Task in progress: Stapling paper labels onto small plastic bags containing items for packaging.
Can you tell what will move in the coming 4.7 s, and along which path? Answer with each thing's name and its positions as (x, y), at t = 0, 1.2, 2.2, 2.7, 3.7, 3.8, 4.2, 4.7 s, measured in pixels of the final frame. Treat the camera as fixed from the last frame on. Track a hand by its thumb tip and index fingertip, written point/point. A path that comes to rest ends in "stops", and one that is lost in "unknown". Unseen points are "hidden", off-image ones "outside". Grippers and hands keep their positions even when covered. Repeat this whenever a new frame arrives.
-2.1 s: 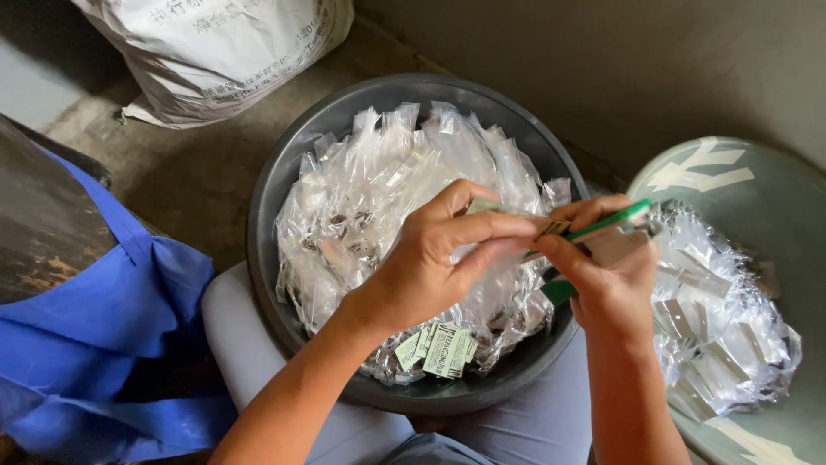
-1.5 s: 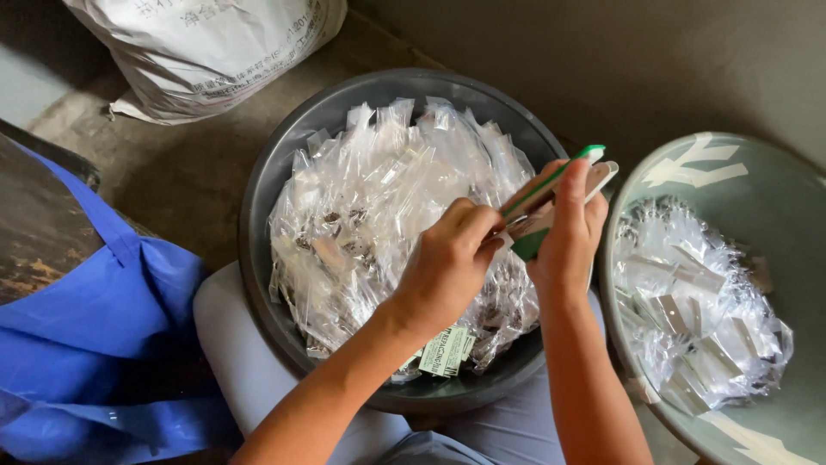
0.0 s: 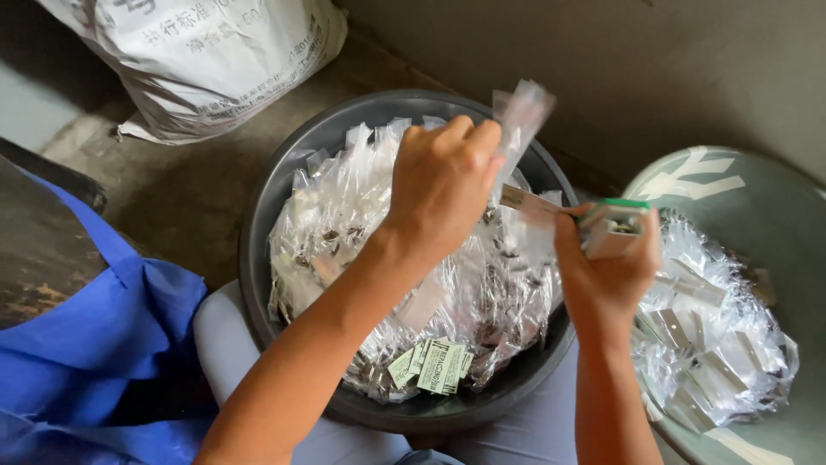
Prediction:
green and white stapler: (614, 227) (660, 222) (764, 252) (715, 290) (604, 245) (589, 242) (624, 225) (575, 194)
small plastic bags with paper label: (532, 220) (505, 231) (660, 203) (587, 260) (504, 274) (505, 262) (498, 252) (489, 255)
left hand: (497, 159)/(491, 151) (500, 223)/(482, 198) (534, 186)/(523, 204) (498, 184)/(495, 178) (518, 295)/(536, 246) (503, 247)/(525, 227) (502, 240)/(486, 240) (486, 238)/(479, 227)
right hand: (566, 218)/(590, 214) (651, 183)/(666, 179) (728, 231)/(778, 225) (642, 268)/(682, 261) (550, 252)/(576, 231) (531, 246)/(564, 226) (624, 199)/(620, 193) (589, 162)/(570, 189)

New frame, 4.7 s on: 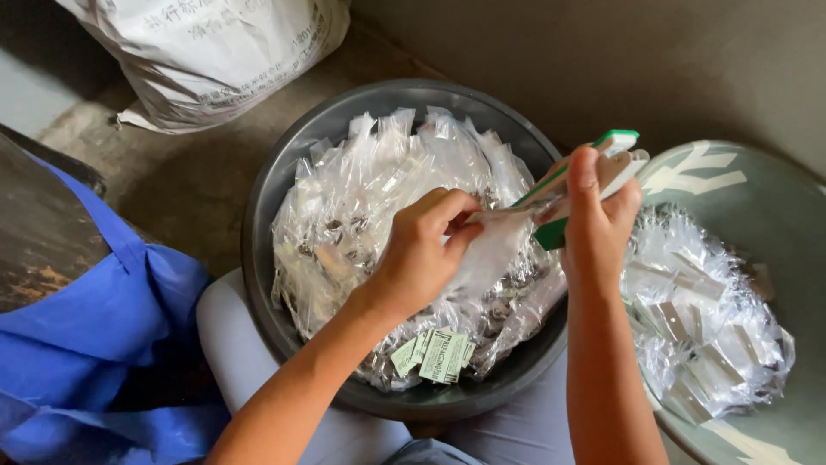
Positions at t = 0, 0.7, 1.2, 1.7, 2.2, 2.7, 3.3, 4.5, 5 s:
green and white stapler: (581, 185) (591, 210) (527, 248) (551, 248) (620, 229) outside (737, 313) (590, 269) (586, 213)
small plastic bags with paper label: (493, 245) (473, 244) (480, 223) (490, 188) (530, 260) outside hidden hidden hidden
small plastic bags with paper label: hidden hidden hidden hidden hidden hidden hidden (531, 245) (501, 189)
left hand: (490, 228)/(484, 217) (468, 231)/(452, 208) (457, 241)/(455, 193) (519, 284)/(469, 131) (509, 298)/(511, 265) (431, 380)/(460, 338) (439, 350)/(446, 325) (450, 196)/(439, 197) (499, 190)/(466, 171)
right hand: (595, 153)/(576, 180) (542, 204)/(561, 197) (498, 240)/(514, 230) (526, 248)/(537, 237) (577, 241)/(586, 223) outside (723, 321)/(742, 318) (537, 268)/(557, 253) (528, 207)/(564, 195)

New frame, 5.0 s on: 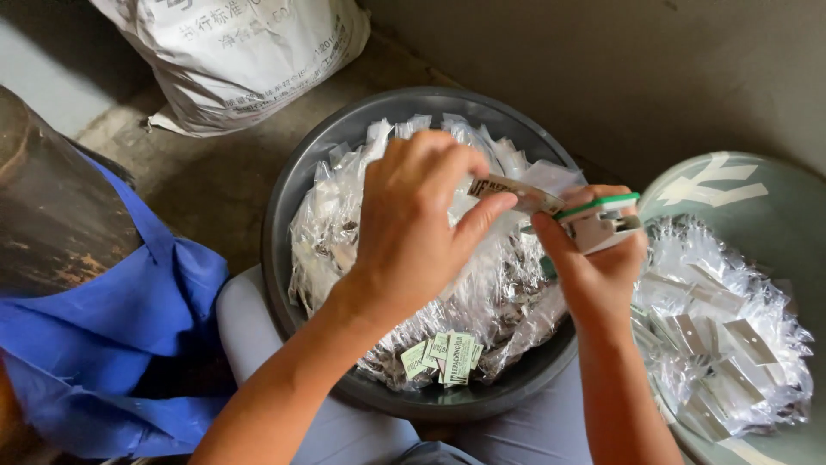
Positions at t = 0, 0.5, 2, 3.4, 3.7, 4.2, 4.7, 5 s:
green and white stapler: (598, 223) (608, 230) (582, 238) (590, 222) (604, 225) (548, 205) (552, 217) (609, 234)
small plastic bags with paper label: (514, 198) (516, 223) (502, 230) (490, 242) (487, 246) (490, 249) (472, 232) (533, 235)
left hand: (512, 198)/(480, 179) (486, 189)/(491, 190) (448, 151)/(461, 143) (495, 234)/(511, 215) (493, 235)/(493, 223) (510, 252)/(499, 236) (488, 227)/(474, 221) (427, 274)/(397, 300)
right hand: (541, 215)/(576, 205) (554, 235)/(575, 214) (539, 238)/(556, 234) (522, 219)/(553, 209) (618, 192)/(602, 186) (559, 174)/(541, 198) (498, 222)/(513, 209) (563, 223)/(578, 216)

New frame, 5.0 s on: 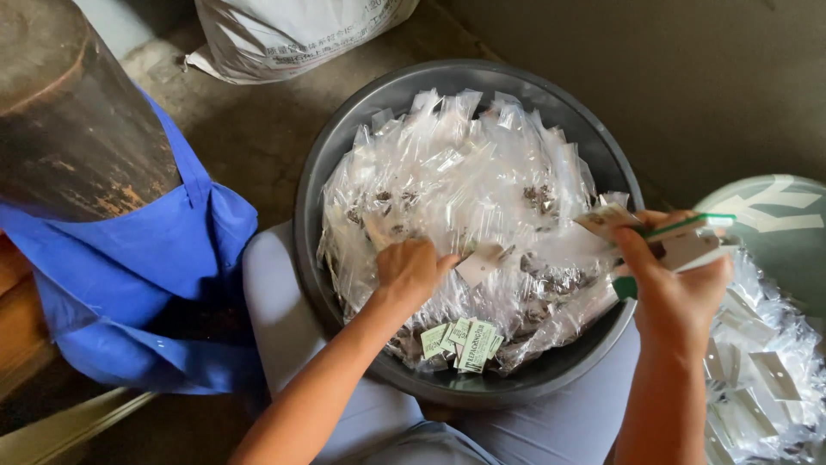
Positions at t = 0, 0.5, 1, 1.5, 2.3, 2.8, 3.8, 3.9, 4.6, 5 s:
green and white stapler: (674, 247) (618, 238) (627, 228) (645, 224) (649, 210) (678, 258) (606, 237) (602, 226) (683, 254) (694, 225)
small plastic bags with paper label: (587, 235) (545, 232) (562, 222) (551, 219) (552, 245) (526, 277) (523, 233) (528, 229) (556, 253) (545, 239)
left hand: (459, 258)/(425, 280) (495, 176)/(488, 168) (538, 166)/(541, 145) (559, 218)/(542, 149) (556, 231)/(562, 221) (515, 269)/(524, 249) (502, 172)/(499, 174) (514, 186)/(508, 189) (583, 288)/(615, 234) (560, 229)/(557, 211)
right hand: (624, 228)/(641, 223) (574, 239)/(600, 226) (597, 226)/(631, 227) (595, 214)/(622, 205) (675, 185)/(663, 198) (646, 235)/(639, 239) (562, 229)/(585, 226) (556, 219)/(577, 214) (608, 241)/(653, 232) (713, 188)/(700, 188)

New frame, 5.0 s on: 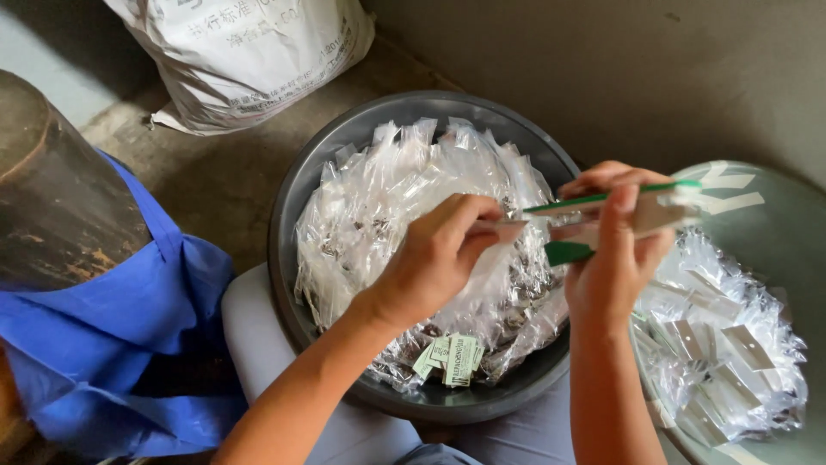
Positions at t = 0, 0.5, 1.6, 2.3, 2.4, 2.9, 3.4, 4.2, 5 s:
green and white stapler: (613, 220) (566, 202) (544, 215) (530, 254) (536, 245) (553, 259) (679, 251) (718, 322) (694, 291)
small plastic bags with paper label: (493, 248) (498, 258) (490, 265) (481, 236) (482, 240) (489, 249) (534, 285) (695, 329) (672, 280)
left hand: (505, 238)/(498, 221) (499, 247)/(492, 239) (503, 258)/(489, 256) (465, 253)/(459, 236) (465, 250)/(453, 242) (499, 259)/(513, 227) (508, 344)/(504, 341) (343, 326)/(347, 300) (411, 283)/(410, 263)
right hand: (620, 186)/(614, 187) (563, 163)/(560, 198) (548, 179)/(544, 200) (507, 250)/(523, 243) (520, 247)/(535, 240) (523, 255)/(536, 249) (631, 252)/(653, 249) (725, 347)/(727, 337) (688, 311)/(708, 283)

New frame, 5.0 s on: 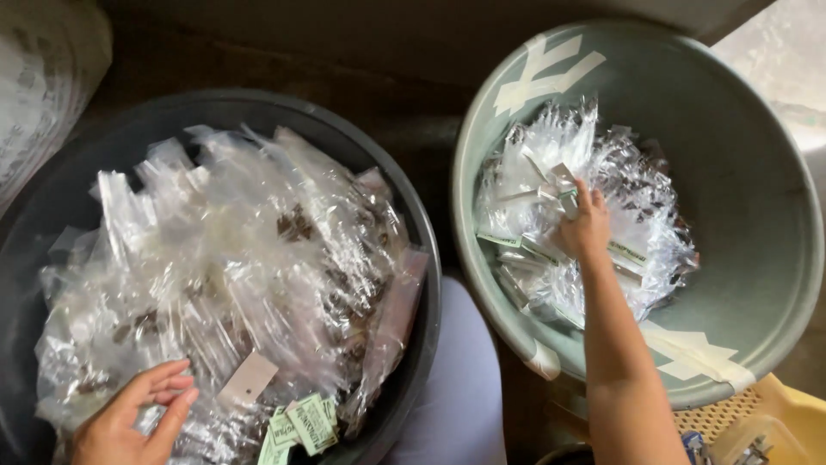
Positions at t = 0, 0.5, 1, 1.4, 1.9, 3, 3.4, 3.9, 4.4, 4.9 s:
green and white stapler: (565, 191) (599, 190) (516, 242) (381, 327) (323, 329) (153, 415) (231, 296) (196, 308) (219, 342) (302, 335)
small plastic bags with paper label: hidden hidden hidden (283, 405) (276, 336) outside (77, 446) (199, 409) (165, 402) (240, 365)
left hand: (192, 393)/(188, 363) (178, 402)/(174, 372) (283, 408)/(281, 394) (281, 383)/(266, 385) (157, 375)/(151, 396) outside (76, 420)/(13, 440) (204, 382)/(174, 393) (79, 433)/(86, 439) (91, 367)/(63, 391)
right hand: (566, 215)/(575, 177) (594, 204)/(610, 173) (557, 180)/(568, 161) (343, 350)/(354, 321) (289, 349)/(306, 317) (106, 412)/(115, 388) (194, 268)/(216, 217) (150, 281)/(193, 288) (174, 366)/(188, 335) (264, 339)/(277, 318)

